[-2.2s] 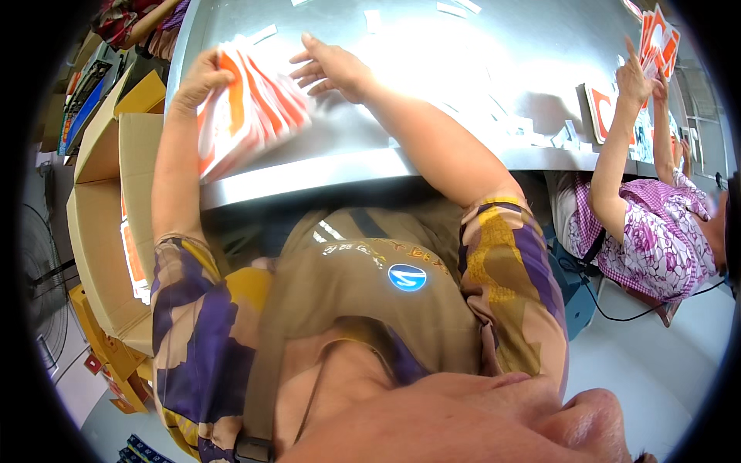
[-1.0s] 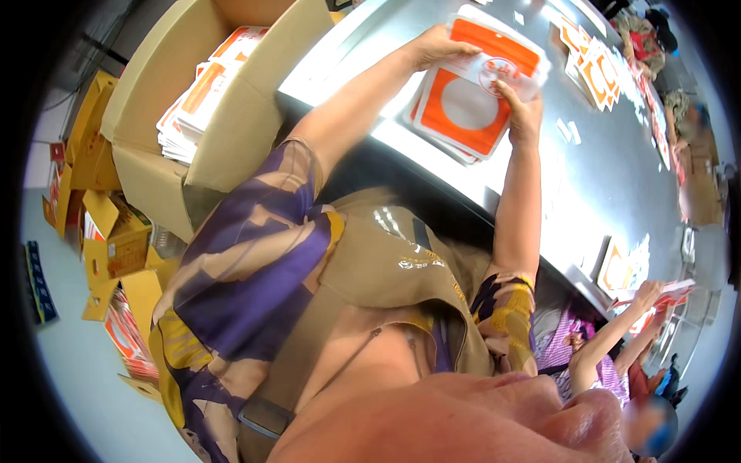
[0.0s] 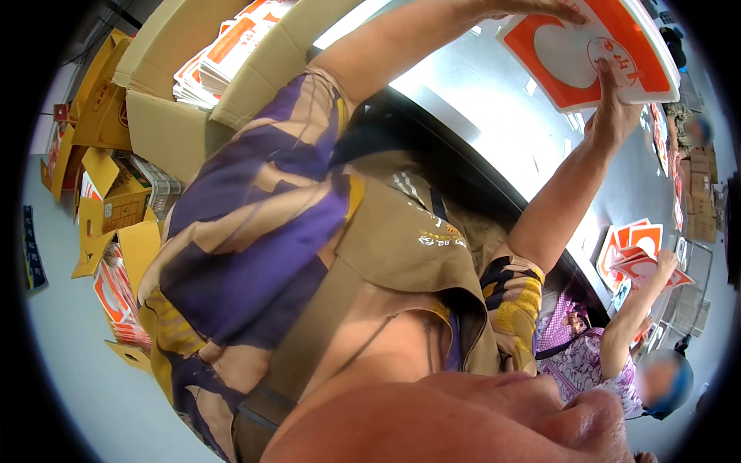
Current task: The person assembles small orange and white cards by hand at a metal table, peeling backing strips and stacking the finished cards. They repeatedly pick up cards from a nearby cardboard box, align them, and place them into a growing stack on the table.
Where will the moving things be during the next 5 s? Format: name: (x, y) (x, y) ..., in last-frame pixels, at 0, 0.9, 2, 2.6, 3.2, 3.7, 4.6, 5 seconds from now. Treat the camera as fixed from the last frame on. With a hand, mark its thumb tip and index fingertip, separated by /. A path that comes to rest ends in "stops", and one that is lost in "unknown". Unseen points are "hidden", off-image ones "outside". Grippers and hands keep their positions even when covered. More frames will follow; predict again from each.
stack of orange and white cards: (588, 52) (567, 60) outside outside outside stops
left hand: (584, 24)/(587, 13) (567, 32)/(560, 3) unknown
right hand: (599, 65)/(615, 59) (590, 77)/(605, 67) (529, 76)/(528, 71) (489, 91)/(498, 83) (474, 95)/(479, 83) (484, 109)/(486, 90) (542, 131)/(546, 116) (540, 134)/(543, 118)

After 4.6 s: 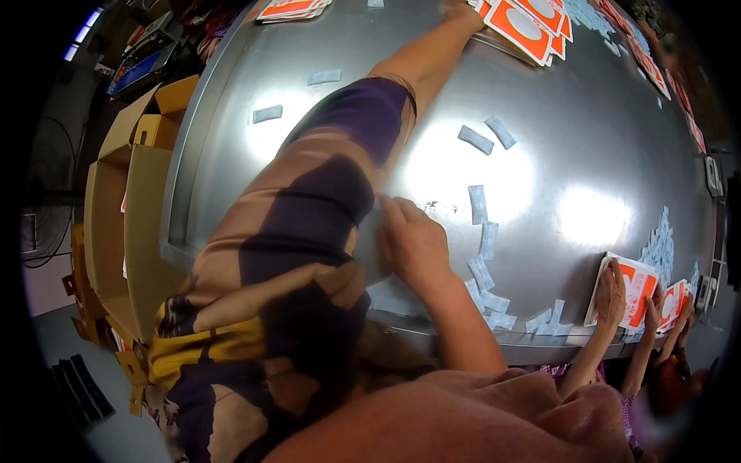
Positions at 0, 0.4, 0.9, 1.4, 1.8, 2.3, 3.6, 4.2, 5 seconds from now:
stack of orange and white cards: hidden hidden hidden hidden hidden hidden (344, 189) (319, 194) (321, 199)
loose pile of orange and white cards: (523, 25) (526, 26) (485, 45) (467, 53) (490, 61) (508, 87) (440, 72) stops
left hand: (485, 27)/(467, 24) (495, 36)/(484, 33) (433, 55)/(423, 55) (477, 23)/(445, 11) (501, 36)/(481, 6) (550, 47)/(544, 35) (371, 152)/(383, 124) (256, 207)/(255, 160) (268, 192)/(259, 182)
right hand: (387, 228)/(387, 198) (389, 230)/(386, 202) (392, 227)/(391, 198) (394, 227)/(392, 208) (408, 219)/(407, 211) (410, 218)/(411, 210) (364, 179)/(353, 112) (366, 175)/(377, 153) (359, 183)/(375, 158)

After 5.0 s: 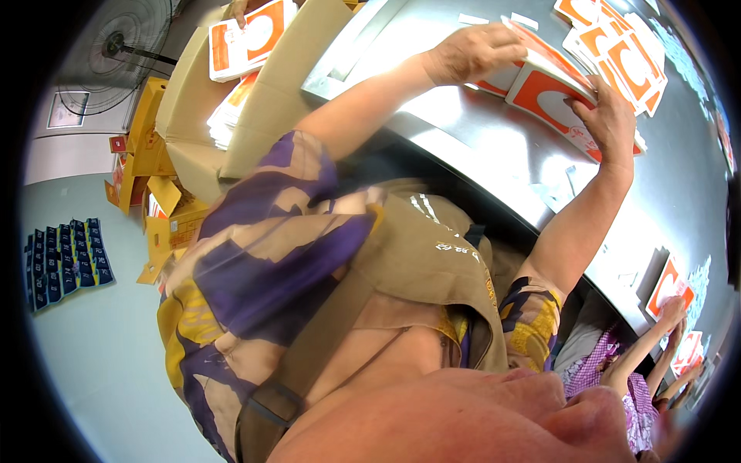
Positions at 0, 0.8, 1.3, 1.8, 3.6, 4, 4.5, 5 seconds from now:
left hand: (512, 66)/(523, 53) (519, 46)/(501, 34) (544, 59)/(536, 39) (555, 70)/(551, 50) (573, 67)/(568, 61) (543, 80)/(550, 73) (549, 81)/(556, 70) (556, 81)/(566, 76)
right hand: (574, 97)/(588, 88) (579, 104)/(581, 96) (578, 105)/(584, 101) (580, 107)/(588, 103) (571, 89)/(585, 83) (612, 80)/(631, 84) (656, 120)/(628, 92) (616, 93)/(623, 76)

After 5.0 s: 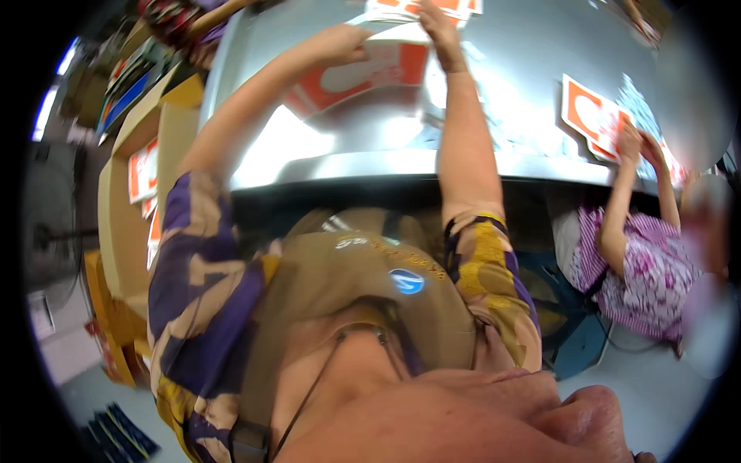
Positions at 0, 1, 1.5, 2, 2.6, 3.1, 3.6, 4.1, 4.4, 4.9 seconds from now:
stack of orange and white cards: (361, 69) (347, 74) (354, 67) (359, 59) (329, 88) (316, 115) stops
small white sachet: (288, 57) (288, 57) (288, 57) (288, 57) (288, 57) (288, 57) (288, 57) (288, 57) (313, 55) hidden
left hand: (365, 54)/(372, 44) (239, 80)/(269, 66) (277, 68)/(306, 40) (324, 53)/(315, 44) (291, 48)/(292, 49) (287, 81)/(281, 82) (306, 81)/(290, 72) (315, 83)/(316, 79) stops
right hand: (411, 21)/(414, 3) (398, 54)/(402, 28) (448, 8)/outside (458, 17)/(430, 5) (413, 17)/(384, 33) (458, 38)/(474, 28) (449, 70)/(460, 71) (307, 57)/(299, 40) (310, 52)/(300, 41) (395, 80)/(388, 57)

